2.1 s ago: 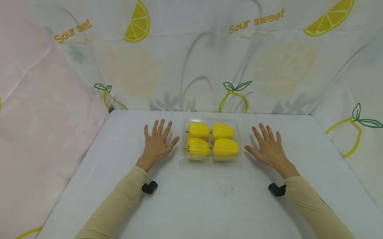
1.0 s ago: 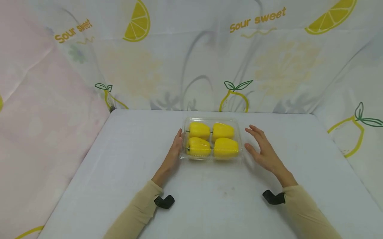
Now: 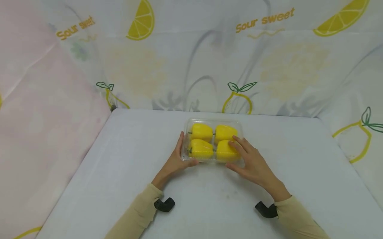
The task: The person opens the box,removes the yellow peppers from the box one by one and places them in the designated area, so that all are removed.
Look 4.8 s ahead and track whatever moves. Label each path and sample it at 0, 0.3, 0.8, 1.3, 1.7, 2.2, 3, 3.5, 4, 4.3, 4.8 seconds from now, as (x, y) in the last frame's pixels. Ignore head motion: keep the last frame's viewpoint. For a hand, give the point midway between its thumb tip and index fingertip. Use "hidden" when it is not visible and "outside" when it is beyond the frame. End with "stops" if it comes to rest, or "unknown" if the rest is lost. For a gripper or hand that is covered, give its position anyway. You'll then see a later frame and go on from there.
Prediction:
right hand: (225, 155) (225, 155) (226, 154) (226, 155) (227, 154) (228, 153) (232, 153) stops

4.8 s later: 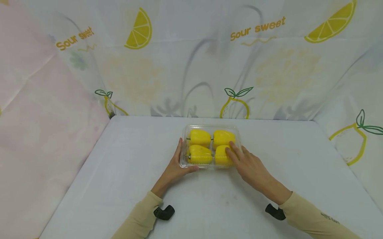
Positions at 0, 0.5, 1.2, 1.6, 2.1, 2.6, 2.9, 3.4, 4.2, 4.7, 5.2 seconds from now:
clear plastic clamshell box: (211, 147) (212, 146) (214, 144) (215, 141) stops
left hand: (186, 153) (186, 153) (181, 147) stops
right hand: (230, 158) (233, 152) (241, 133) (244, 121) (241, 114) (239, 113) (238, 115) (237, 117) (235, 120) unknown

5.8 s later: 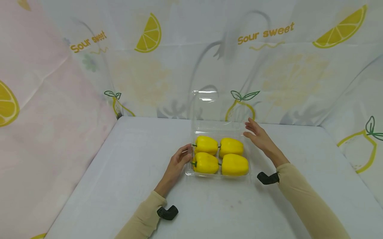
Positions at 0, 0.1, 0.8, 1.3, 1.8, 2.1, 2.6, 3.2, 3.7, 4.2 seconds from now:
right hand: (244, 125) (245, 125) (244, 128) (245, 129) (243, 131) (241, 133) (236, 139) (233, 149) (232, 156) (229, 163)

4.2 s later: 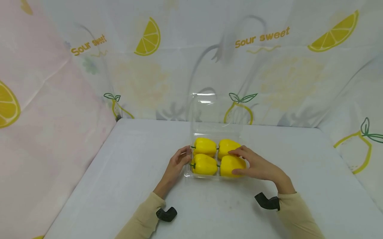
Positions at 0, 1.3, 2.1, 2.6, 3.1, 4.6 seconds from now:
right hand: (227, 164) (226, 167) (227, 167) (227, 165) (228, 162) (233, 156)

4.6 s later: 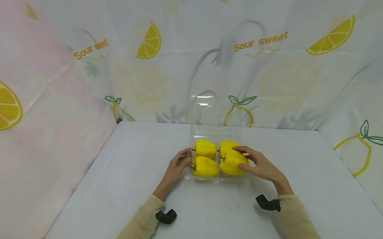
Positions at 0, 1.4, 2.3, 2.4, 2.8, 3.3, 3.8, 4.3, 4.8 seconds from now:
yellow bell pepper: (234, 163) (240, 150) (248, 144) (250, 143) (254, 141) (256, 141) (256, 142) stops
right hand: (233, 158) (244, 145) (254, 139) (255, 138) (260, 137) (262, 137) (262, 139) stops

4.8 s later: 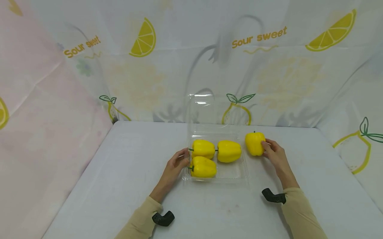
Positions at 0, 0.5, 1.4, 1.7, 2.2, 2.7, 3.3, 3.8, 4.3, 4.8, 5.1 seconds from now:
right hand: (262, 140) (264, 140) (267, 140) (267, 140) (269, 139) (271, 137) (270, 135) (268, 134) (261, 135) (253, 137) (248, 139)

